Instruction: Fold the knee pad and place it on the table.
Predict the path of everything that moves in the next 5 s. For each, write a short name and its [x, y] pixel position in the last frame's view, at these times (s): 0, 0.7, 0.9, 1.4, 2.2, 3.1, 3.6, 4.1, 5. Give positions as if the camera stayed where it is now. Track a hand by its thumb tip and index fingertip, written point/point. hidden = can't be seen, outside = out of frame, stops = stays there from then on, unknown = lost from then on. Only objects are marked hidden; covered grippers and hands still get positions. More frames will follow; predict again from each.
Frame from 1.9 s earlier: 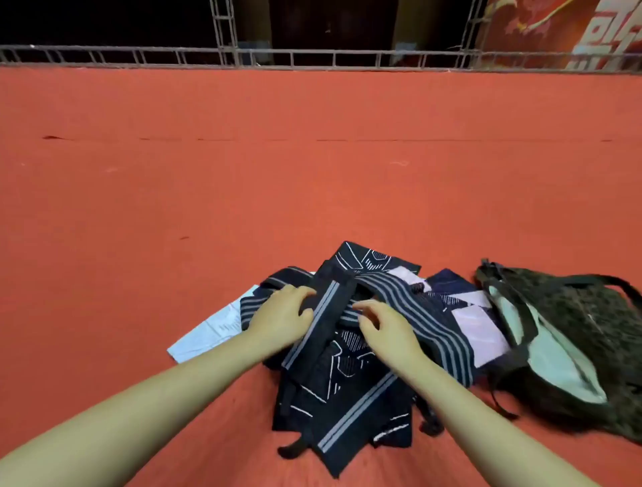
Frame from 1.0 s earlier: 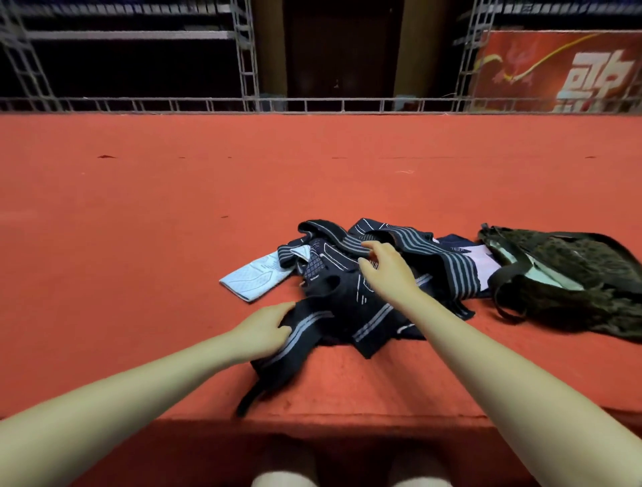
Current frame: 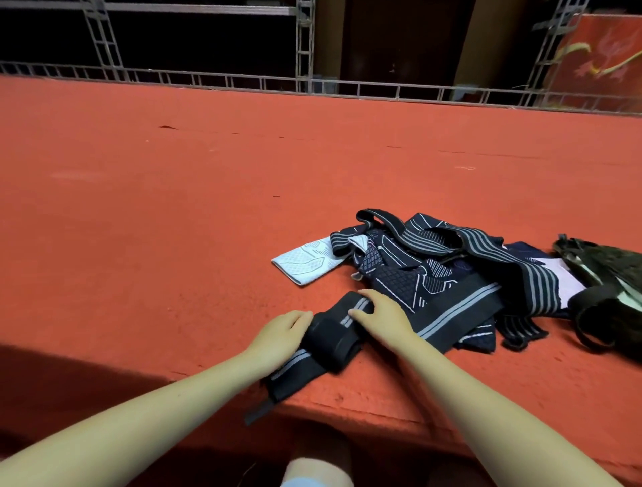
black wrist wrap with grey stripes: [323, 343] [398, 339] [392, 376] [371, 368] [374, 369] [371, 347] [387, 330] [385, 332] [408, 357]
left hand: [309, 313]/[314, 312] [368, 334]/[378, 319] [376, 370]/[377, 365] [365, 362]/[360, 329] [366, 363]/[361, 328] [309, 313]/[316, 301] [293, 305]/[297, 300] [350, 324]/[341, 307] [396, 347]/[398, 330]
right hand: [350, 309]/[358, 287] [444, 355]/[431, 338] [429, 392]/[423, 387] [388, 364]/[387, 340] [390, 366]/[407, 377] [461, 371]/[452, 348] [554, 362]/[538, 343] [543, 358]/[536, 352] [552, 382]/[567, 375]

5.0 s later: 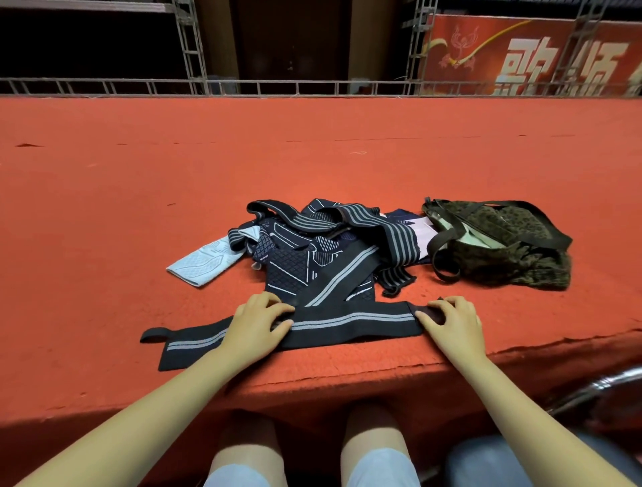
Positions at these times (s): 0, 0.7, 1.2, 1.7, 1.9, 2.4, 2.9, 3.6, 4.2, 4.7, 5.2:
black wrist wrap with grey stripes: [306, 326] [315, 327] [316, 327] [331, 327] [335, 325] [320, 328] [314, 327] [341, 322] stops
left hand: [291, 320]/[293, 304] [208, 332]/[201, 312] [202, 290]/[220, 299] [235, 326]/[245, 318] [228, 317]/[232, 308] [233, 322]/[232, 304] [212, 312]/[217, 299] [261, 321]/[264, 304] [269, 316]/[268, 303] [262, 319]/[265, 297] [248, 309]/[253, 298]
right hand: [419, 315]/[429, 306] [252, 331]/[249, 322] [241, 315]/[240, 305] [250, 320]/[270, 286] [278, 317]/[274, 303] [263, 322]/[255, 302] [241, 327]/[238, 319] [281, 312]/[284, 301] [292, 314]/[286, 294] [280, 323]/[275, 302] [281, 316]/[275, 318]

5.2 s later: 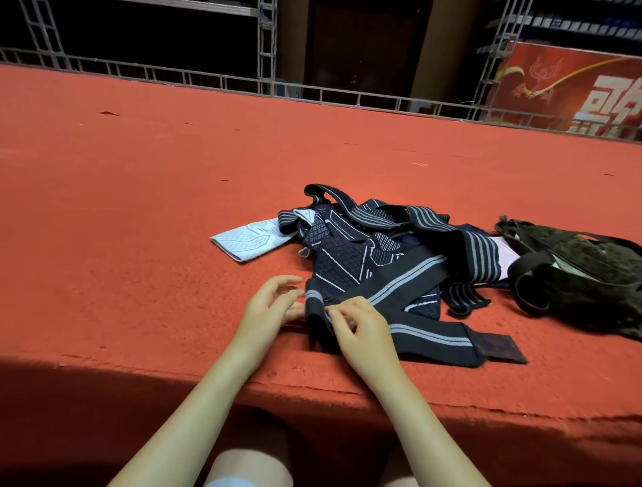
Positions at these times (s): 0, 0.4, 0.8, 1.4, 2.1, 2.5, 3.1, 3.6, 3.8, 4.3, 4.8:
black wrist wrap with grey stripes: [396, 333] [391, 333] [373, 327] [353, 323] [370, 325] [369, 325] [349, 319] [378, 320] [385, 326] [393, 331] [395, 333]
left hand: [295, 294]/[303, 282] [345, 317]/[356, 294] [349, 305]/[343, 292] [324, 292]/[320, 275] [362, 318]/[365, 296] [359, 322]/[353, 289] [339, 298]/[336, 281] [371, 320]/[378, 296] [380, 328]/[383, 311] [391, 325]/[387, 300] [392, 328]/[396, 297]
right hand: [331, 309]/[322, 312] [359, 296]/[355, 293] [380, 325]/[376, 297] [347, 322]/[341, 304] [373, 315]/[380, 300] [385, 324]/[382, 309] [360, 321]/[361, 310] [388, 309]/[385, 302] [397, 322]/[395, 302] [419, 322]/[416, 324] [420, 331]/[425, 319]

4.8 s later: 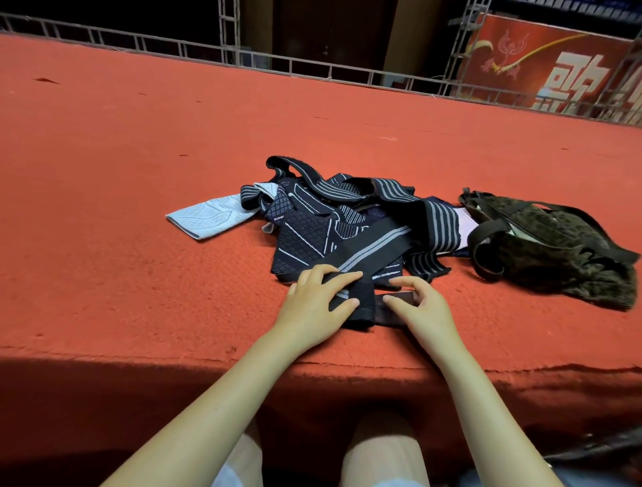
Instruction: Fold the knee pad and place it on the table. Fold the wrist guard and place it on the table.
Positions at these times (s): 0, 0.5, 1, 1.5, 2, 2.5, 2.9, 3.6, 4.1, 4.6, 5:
black wrist wrap with grey stripes: [359, 303] [359, 305] [358, 304] [342, 303] [335, 300] [249, 246] [160, 196] [168, 188] stops
black wrist wrap with grey stripes: [372, 249] [372, 249] [372, 249] [372, 249] [372, 249] [372, 249] [372, 249] [372, 249] [357, 267] [302, 263] [262, 268]
left hand: [356, 298]/[360, 268] [357, 300]/[360, 273] [354, 298]/[354, 276] [323, 274]/[339, 266] [322, 277]/[329, 262] [237, 235]/[220, 214] [150, 190]/[127, 174] [194, 196]/[199, 188] [330, 266]/[327, 246] [227, 264]/[252, 253] [160, 272]/[192, 259]
right hand: [384, 300]/[388, 287] [395, 287]/[391, 283] [382, 295]/[371, 282] [359, 293]/[350, 292] [348, 280]/[355, 273] [261, 229]/[260, 223] [272, 236]/[276, 216] [294, 235]/[293, 215] [345, 263]/[348, 247] [371, 242]/[370, 225] [345, 235]/[353, 215]

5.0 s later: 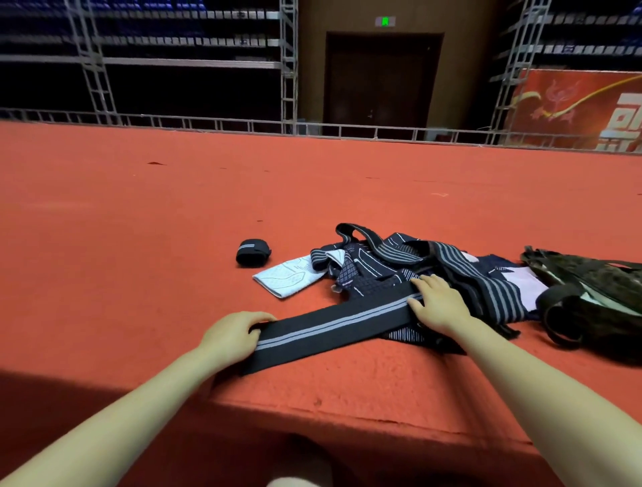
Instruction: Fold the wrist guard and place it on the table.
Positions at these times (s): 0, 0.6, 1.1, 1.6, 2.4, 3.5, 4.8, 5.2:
black wrist wrap with grey stripes: [333, 325] [319, 325] [313, 327] [322, 331] [326, 340] [355, 347] [361, 342] [360, 345]
left hand: [254, 327]/[277, 316] [269, 314]/[279, 299] [379, 312]/[382, 282] [385, 308]/[406, 301] [357, 323]/[371, 315] [364, 330]/[367, 322] [391, 345]/[387, 325] [364, 335]/[365, 319]
right hand: [408, 296]/[414, 276] [379, 292]/[374, 283] [416, 325]/[422, 313] [444, 345]/[457, 339] [468, 336]/[466, 334] [397, 349]/[394, 328] [505, 373]/[501, 359] [493, 358]/[494, 341]

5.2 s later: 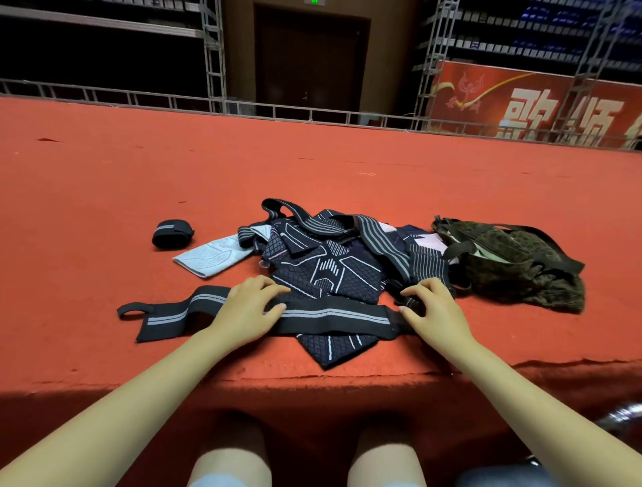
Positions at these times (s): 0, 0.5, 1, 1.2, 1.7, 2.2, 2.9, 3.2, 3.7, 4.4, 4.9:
black wrist wrap with grey stripes: [286, 314] [289, 312] [289, 316] [285, 315] [306, 314] [295, 315] [295, 314] [292, 315] [286, 317] [294, 316] [307, 314]
left hand: [286, 303]/[289, 289] [185, 297]/[185, 286] [160, 312]/[157, 300] [149, 280]/[153, 267] [181, 312]/[199, 284] [181, 304]/[192, 285] [199, 299]/[204, 277] [186, 303]/[188, 276] [172, 296]/[178, 278] [204, 306]/[222, 296] [220, 308]/[223, 286]
right hand: [402, 310]/[402, 296] [243, 292]/[244, 288] [206, 324]/[205, 313] [202, 325]/[202, 314] [218, 299]/[229, 281] [212, 299]/[220, 297] [233, 297]/[226, 290] [223, 300]/[227, 281] [203, 314]/[200, 308] [221, 289]/[222, 293] [244, 307]/[254, 278]

